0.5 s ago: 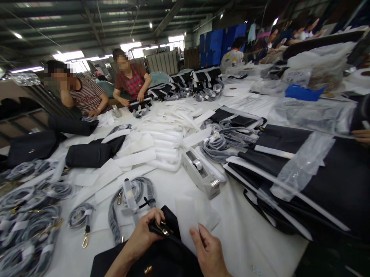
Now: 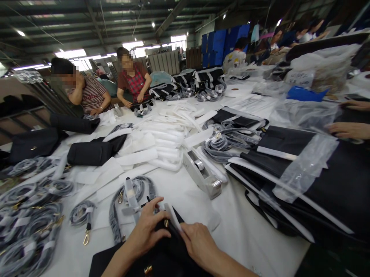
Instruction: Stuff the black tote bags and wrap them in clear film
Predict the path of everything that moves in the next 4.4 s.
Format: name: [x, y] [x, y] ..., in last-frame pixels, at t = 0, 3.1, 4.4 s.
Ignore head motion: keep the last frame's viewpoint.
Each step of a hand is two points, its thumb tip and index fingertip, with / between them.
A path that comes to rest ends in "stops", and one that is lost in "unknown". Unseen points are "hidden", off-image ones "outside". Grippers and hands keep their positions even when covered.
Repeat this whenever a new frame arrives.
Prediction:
black tote bag: [153, 255] hidden outside
left hand: [170, 229]/[170, 218] outside outside

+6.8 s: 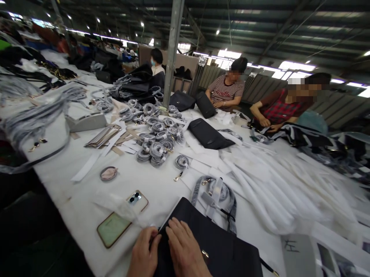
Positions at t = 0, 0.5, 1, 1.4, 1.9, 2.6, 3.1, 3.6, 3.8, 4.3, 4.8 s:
black tote bag: [205, 245] [206, 265] [202, 266] [204, 273] outside outside outside outside outside outside outside
clear film strip: [124, 209] [122, 218] [135, 220] [150, 223] [175, 266] [186, 276] outside outside outside outside outside
white foam sheet: [169, 216] [165, 220] [160, 228] hidden hidden hidden hidden hidden hidden hidden hidden
left hand: [157, 234]/[157, 234] [157, 236]/[156, 239] [147, 218]/[147, 218] [158, 219]/[162, 209] [181, 270]/[192, 248] outside/[207, 267] outside/[206, 269] stops
right hand: [174, 239]/[165, 227] [161, 257]/[159, 235] [160, 258]/[161, 236] [162, 260]/[163, 237] unknown

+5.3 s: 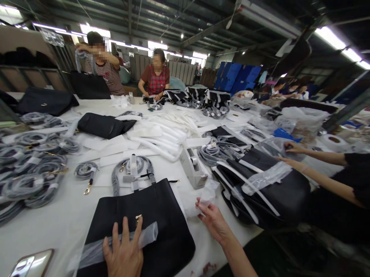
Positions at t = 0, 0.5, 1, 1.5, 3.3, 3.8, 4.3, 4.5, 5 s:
black tote bag: [139, 229] [139, 227] [141, 225] [137, 239] hidden [136, 232] [137, 233] [137, 233] [139, 235]
clear film strip: [124, 244] [124, 243] [126, 243] [140, 238] hidden [139, 227] [138, 228] stops
right hand: [201, 203]/[199, 199] [205, 194]/[205, 197] [206, 199]/[207, 208] [151, 229]/[154, 242] unknown

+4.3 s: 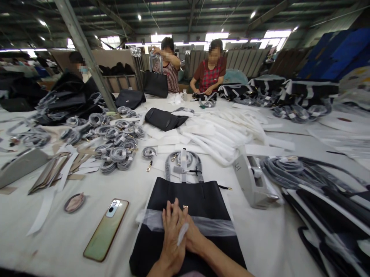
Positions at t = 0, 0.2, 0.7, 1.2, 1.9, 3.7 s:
left hand: [184, 225]/[187, 208] [183, 224]/[184, 207] [194, 228]/[196, 208] [194, 239]/[198, 219] [196, 250]/[203, 233] [194, 245]/[207, 238]

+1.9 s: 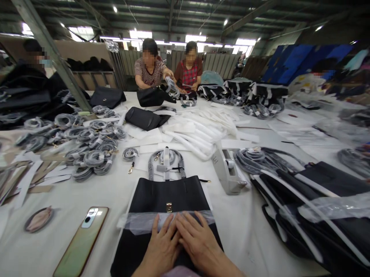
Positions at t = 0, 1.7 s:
black tote bag: [169, 225] [170, 217]
right hand: [185, 233]/[179, 220] [249, 200]/[247, 208]

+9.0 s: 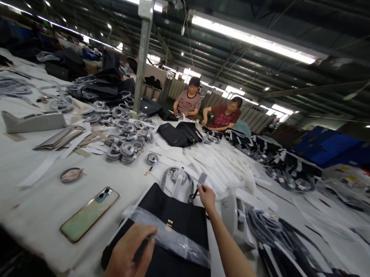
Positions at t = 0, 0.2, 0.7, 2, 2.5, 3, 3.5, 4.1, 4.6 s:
black tote bag: [165, 237] [165, 235] [165, 226] [165, 238] [164, 238] [165, 243] [165, 246] [167, 238] [164, 241]
clear film strip: [168, 239] [167, 240] [164, 240] [157, 258] [155, 261] [153, 252] [145, 260] [156, 242] [153, 233]
left hand: [150, 240]/[157, 233] [153, 238]/[160, 229] [157, 233]/[166, 222] [158, 238]/[157, 247] [153, 237]/[155, 248] [158, 233]/[163, 234] [168, 240]/[175, 242] [165, 224]/[160, 233] [155, 237]/[154, 240]
right hand: [198, 186]/[197, 188] [204, 184]/[204, 182] [180, 173]/[180, 175] [175, 226]/[169, 222] [174, 232]/[167, 227] [176, 236]/[170, 232] [176, 256]/[180, 264] [178, 244]/[172, 233] [176, 243]/[169, 226]

